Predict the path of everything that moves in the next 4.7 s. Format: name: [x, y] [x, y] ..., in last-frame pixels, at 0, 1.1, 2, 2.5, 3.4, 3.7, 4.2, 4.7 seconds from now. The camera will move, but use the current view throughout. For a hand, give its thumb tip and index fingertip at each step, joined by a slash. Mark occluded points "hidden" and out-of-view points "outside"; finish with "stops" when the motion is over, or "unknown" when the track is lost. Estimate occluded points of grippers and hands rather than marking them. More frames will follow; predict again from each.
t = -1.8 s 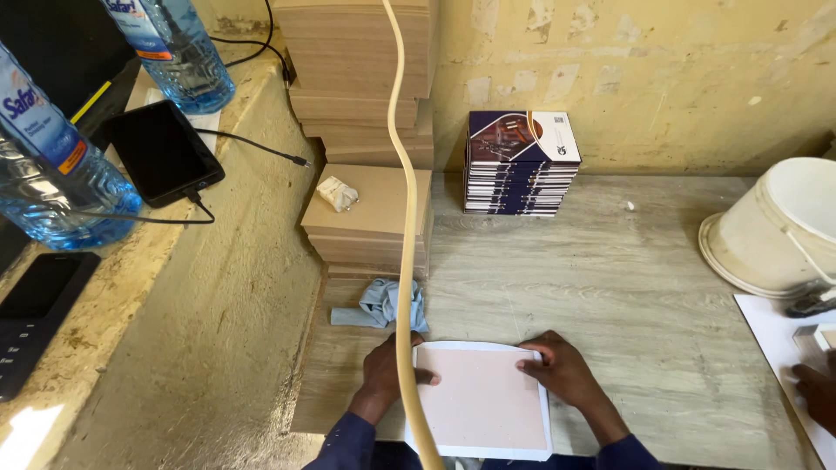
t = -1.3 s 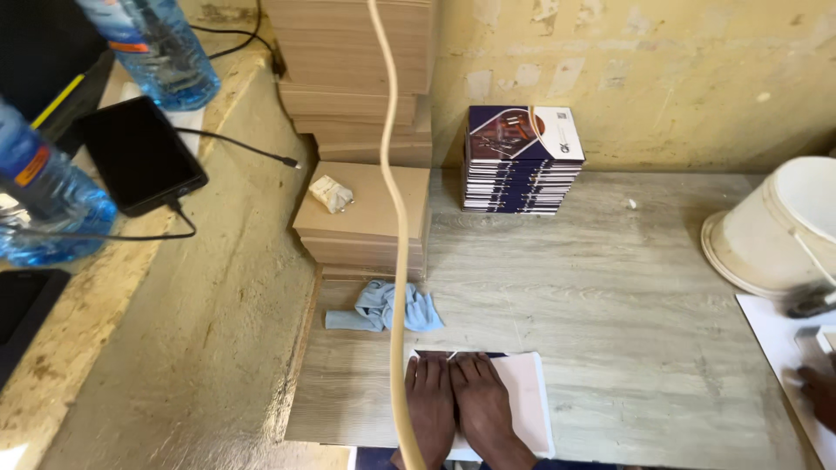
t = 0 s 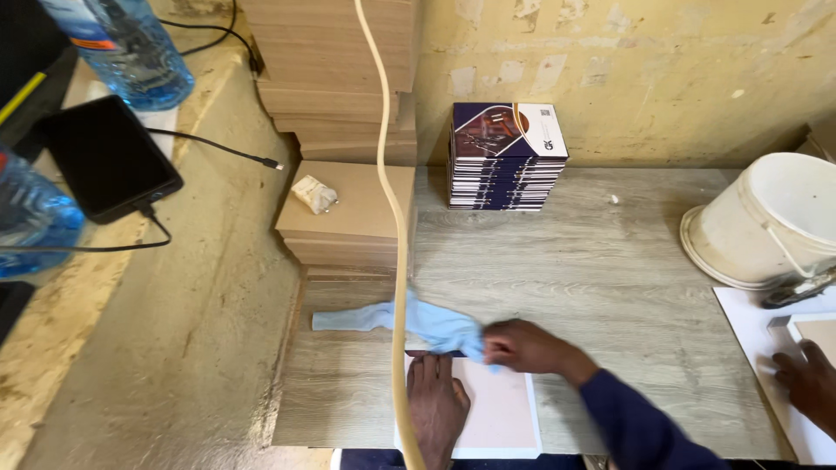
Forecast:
pinkish board with navy printed cover: [470, 403] hidden [473, 385] [470, 397] stops
light blue cloth: [431, 324] [377, 313] [377, 313] [377, 313] [377, 313] [369, 318] [444, 326] [433, 322]
right hand: [480, 367]/[501, 363] [503, 371]/[510, 373] [501, 352]/[508, 350] [453, 384]/[454, 368] [473, 390]/[501, 371] [413, 339]/[401, 334] [516, 362]/[516, 364] [487, 360]/[478, 358]

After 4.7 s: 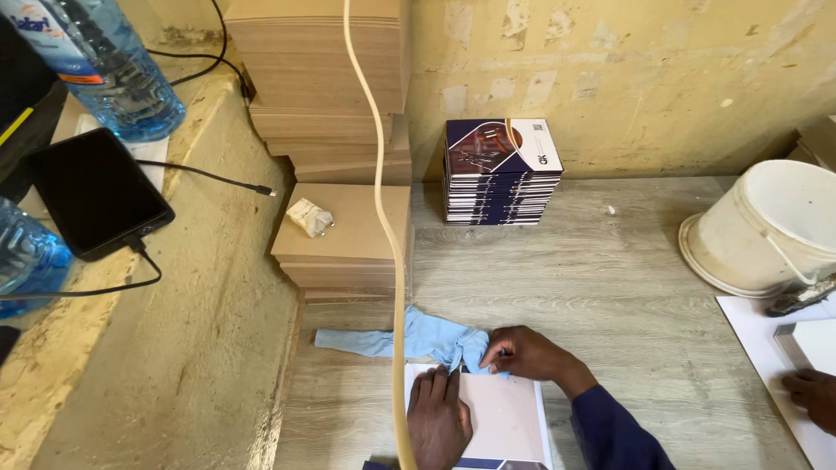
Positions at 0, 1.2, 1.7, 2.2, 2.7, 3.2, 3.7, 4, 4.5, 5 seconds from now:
pinkish board with navy printed cover: [477, 419] [476, 437] [488, 446] [468, 443] [470, 447] [488, 429] [492, 422] [494, 439] [479, 444] [468, 431]
light blue cloth: [432, 339] [388, 341] stops
left hand: [460, 409]/[456, 374] [472, 462]/[457, 432] [441, 411]/[435, 436] [431, 396]/[430, 391] [434, 400]/[434, 391] [442, 396]/[445, 383] [443, 380]/[458, 383] [439, 393]/[439, 395] [442, 393]/[446, 391] [447, 399]/[447, 388]
right hand: [489, 377]/[480, 375] [509, 395]/[492, 393] [517, 387]/[511, 377] [507, 389]/[505, 385] [513, 389]/[515, 399] [527, 369]/[538, 388] [534, 365]/[540, 377] [537, 377]/[545, 394] [510, 383]/[505, 394] [467, 395]/[485, 386]

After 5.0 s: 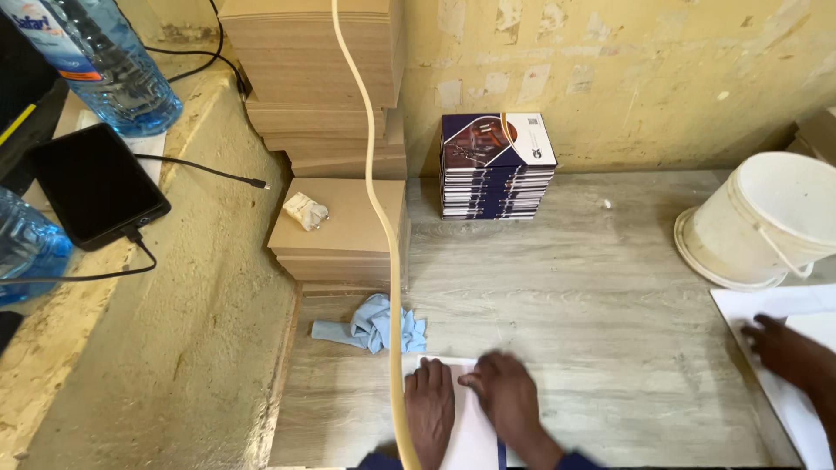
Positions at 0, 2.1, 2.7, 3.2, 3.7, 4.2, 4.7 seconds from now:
pinkish board with navy printed cover: [461, 423] [475, 457] [484, 441] [469, 436] [492, 441] [489, 438] [472, 444]
left hand: [441, 392]/[441, 380] outside/[456, 461] [430, 409]/[447, 399] [423, 406]/[427, 393] [439, 417]/[441, 404] [433, 394]/[446, 397] [430, 415]/[436, 404]
right hand: [460, 387]/[478, 379] [502, 431]/[497, 396] [513, 387]/[511, 373] [507, 388]/[504, 374] [525, 383]/[527, 401] [540, 379]/[538, 397] [520, 407]/[522, 424]

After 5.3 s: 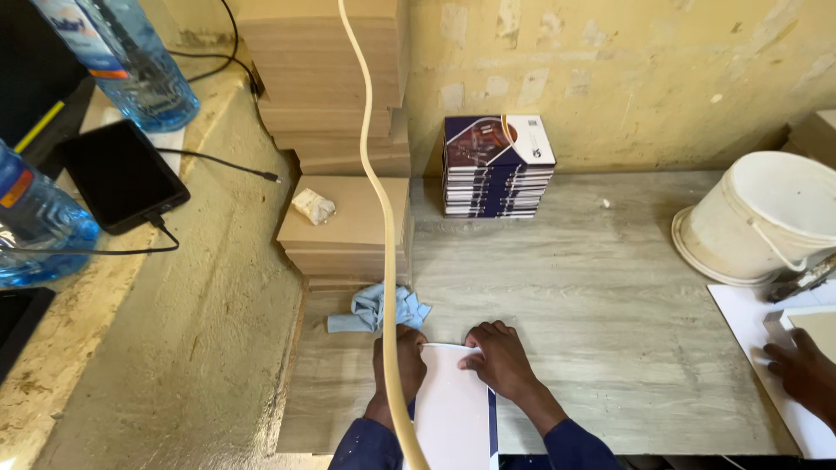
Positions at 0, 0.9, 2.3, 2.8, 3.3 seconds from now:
pinkish board with navy printed cover: [453, 410] [457, 419] [497, 424] [489, 421] [486, 447]
light blue cloth: [384, 309] [417, 329] [385, 320] stops
left hand: [415, 353]/[425, 354] [446, 391]/[442, 367] [473, 423]/[472, 399] [449, 397]/[429, 364] [453, 404]/[462, 387]
right hand: [454, 371]/[470, 357] [482, 380]/[484, 384] unknown

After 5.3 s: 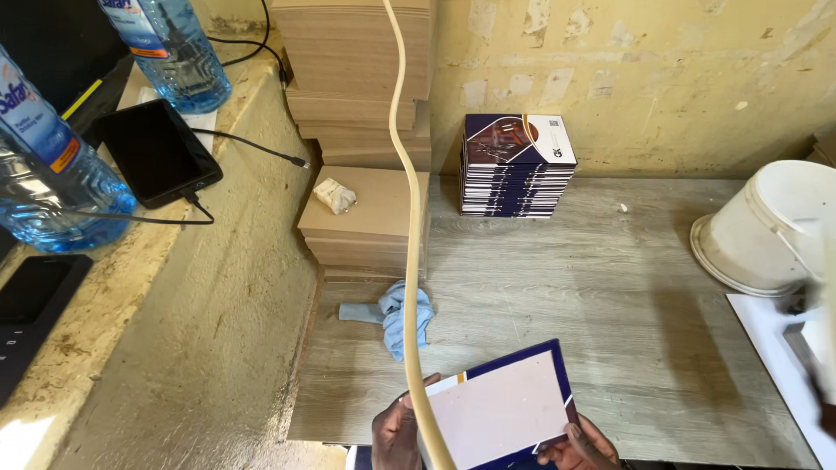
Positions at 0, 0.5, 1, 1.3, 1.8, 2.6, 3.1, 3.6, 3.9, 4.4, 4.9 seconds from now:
pinkish board with navy printed cover: [496, 410] [604, 169] [522, 140] stops
light blue cloth: [401, 317] [401, 317] [401, 317] [401, 317] [401, 317] [401, 317] [401, 317] [401, 317] [407, 316] [494, 336] [410, 325]
beige board with white-edged cover sheet: hidden [666, 347] [666, 347] [671, 348] [666, 347] [479, 404] [481, 401] [482, 404] [477, 401] [484, 402] [476, 398]
left hand: [409, 402]/[438, 389] [427, 392]/[437, 388] [548, 405]/[531, 403] [654, 436]/[657, 435] [616, 440]/[626, 430] [437, 375]/[420, 358] [464, 389]/[458, 354] [464, 393]/[466, 356] [459, 392]/[467, 360] [461, 391]/[462, 364] [479, 439]/[471, 428]
right hand: [574, 438]/[561, 413] [613, 238]/[604, 241] [534, 224]/[517, 265] [771, 460]/outside [731, 415]/[724, 403] [502, 359]/[513, 360] [468, 395]/[464, 378] [485, 374]/[503, 387] [421, 344]/[410, 340] [512, 366]/[518, 364] [422, 333]/[417, 298]

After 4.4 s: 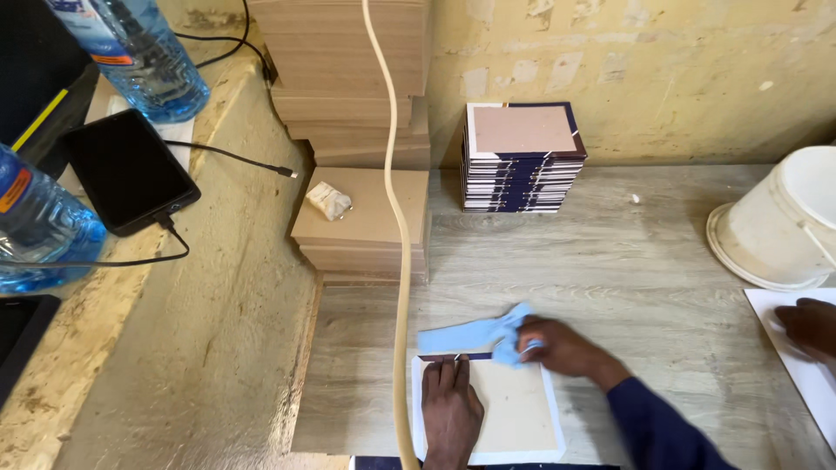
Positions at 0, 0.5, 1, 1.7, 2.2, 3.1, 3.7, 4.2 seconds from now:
light blue cloth: [498, 336] [409, 331] [416, 336] [481, 305] [495, 301] stops
beige board with white-edged cover sheet: [487, 407] [479, 403] [517, 432] outside [512, 453] [489, 410] stops
left hand: [464, 392]/[465, 364] [484, 439]/[476, 429] outside/[488, 456] [499, 364]/[461, 309] [463, 425]/[456, 405] [465, 395]/[466, 382] [468, 393]/[470, 366] [468, 391]/[458, 363]
right hand: [516, 365]/[523, 362] [423, 336]/[417, 298] [575, 430]/[571, 336] outside [534, 407]/[539, 412] [488, 386]/[480, 369] [489, 409]/[508, 354] [491, 413]/[514, 374]

